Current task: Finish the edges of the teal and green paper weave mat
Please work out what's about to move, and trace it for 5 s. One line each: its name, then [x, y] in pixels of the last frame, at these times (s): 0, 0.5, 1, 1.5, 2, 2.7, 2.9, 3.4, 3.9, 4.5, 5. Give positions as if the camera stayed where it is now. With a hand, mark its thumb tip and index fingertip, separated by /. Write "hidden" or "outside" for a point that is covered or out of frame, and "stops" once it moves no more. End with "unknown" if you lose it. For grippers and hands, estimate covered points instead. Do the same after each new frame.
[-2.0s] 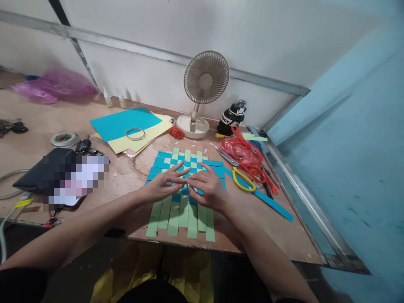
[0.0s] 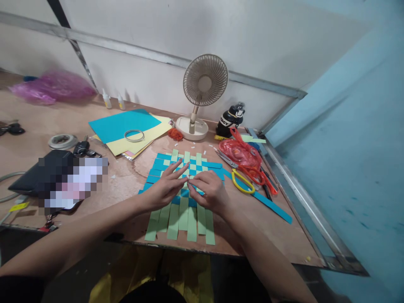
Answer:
left hand: [181, 185]/[195, 177] [182, 188]/[195, 179] [182, 190]/[195, 180] [181, 187]/[194, 180] [181, 187]/[194, 181] [181, 188]/[195, 181] [181, 188]/[194, 182] [182, 189]/[186, 184] [169, 165]/[175, 158] [141, 189]/[139, 163] [133, 181]/[131, 162]
right hand: [190, 184]/[188, 186] [189, 184]/[189, 186] [190, 185]/[189, 188] [191, 185]/[188, 186] [190, 185]/[188, 186] [191, 186]/[188, 187] [192, 185]/[189, 187] [210, 170]/[209, 171] [232, 161]/[234, 163] [182, 186]/[177, 172] [170, 195]/[160, 184]

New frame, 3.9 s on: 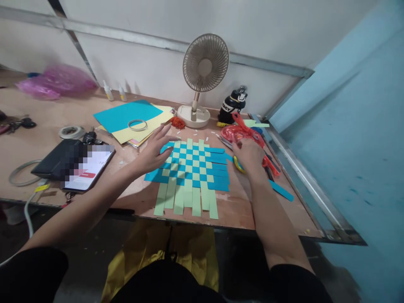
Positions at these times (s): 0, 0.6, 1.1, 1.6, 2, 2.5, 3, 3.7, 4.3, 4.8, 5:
left hand: [173, 147]/[179, 141] [148, 171]/[145, 148] [140, 164]/[137, 148] [139, 167]/[134, 148] [145, 171]/[142, 151] [144, 171]/[141, 151] [139, 166]/[137, 150] [144, 161]/[144, 148] [156, 160]/[163, 152] [151, 157]/[164, 152] [150, 159]/[165, 155]
right hand: [235, 144]/[236, 146] [187, 168]/[181, 154] [176, 176]/[166, 166] [173, 178]/[165, 166] [165, 186]/[167, 178] [164, 184]/[168, 182] [163, 189]/[161, 185] [167, 184]/[163, 181] [158, 188]/[168, 182] [158, 184]/[172, 181] [168, 172]/[173, 180]

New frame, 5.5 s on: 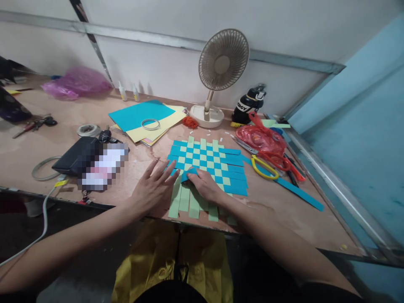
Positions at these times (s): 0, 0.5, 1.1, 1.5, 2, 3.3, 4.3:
right hand: [187, 172]/[191, 181] [189, 172]/[190, 179] [189, 172]/[191, 179] [188, 176]/[193, 176] [194, 180]/[191, 176] [188, 188]/[180, 184] [190, 185]/[181, 183]

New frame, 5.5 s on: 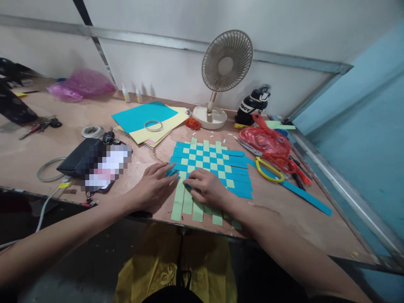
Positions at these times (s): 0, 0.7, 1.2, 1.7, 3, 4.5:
right hand: [192, 187]/[184, 185] [195, 184]/[184, 183] [197, 185]/[184, 184] [195, 186]/[183, 185] [205, 173]/[196, 172] [196, 187]/[184, 184]

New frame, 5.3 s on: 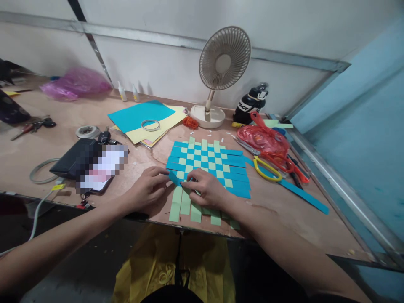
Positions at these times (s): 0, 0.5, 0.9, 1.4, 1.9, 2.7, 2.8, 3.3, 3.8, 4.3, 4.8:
left hand: [165, 182]/[175, 179] [175, 203]/[184, 182] [184, 199]/[188, 171] [189, 215]/[201, 184] [200, 194]/[198, 168] [203, 169]/[194, 149] unknown
right hand: [191, 190]/[181, 187] [192, 189]/[181, 186] [216, 173]/[205, 159] [209, 207]/[202, 183] [213, 192]/[212, 172] [216, 173]/[219, 157] [214, 168]/[218, 153] [213, 164]/[214, 152] [216, 166]/[215, 153] [214, 167]/[212, 153] [219, 166]/[212, 156]

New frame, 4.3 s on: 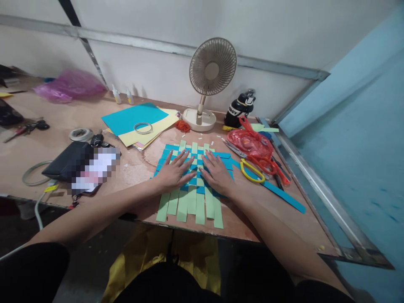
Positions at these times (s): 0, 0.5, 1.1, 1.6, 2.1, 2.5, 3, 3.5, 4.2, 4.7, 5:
thin white tape roll: [143, 128] [143, 128] [143, 127] [156, 125] [170, 145] [170, 145] [174, 147] stops
scissors with yellow and red handles: [246, 164] [246, 164] [246, 164] [246, 164] [246, 164] [247, 162] [232, 159] [213, 162] stops
left hand: [193, 173]/[193, 157] [159, 153]/[158, 152] [146, 131]/[147, 127] [160, 121]/[159, 120] [176, 141]/[176, 142] [173, 140]/[170, 141] [177, 143]/[175, 142] [178, 146]/[177, 144] stops
right hand: [201, 168]/[200, 155] [205, 167]/[200, 158] [207, 167]/[202, 162] [210, 164]/[205, 157] unknown

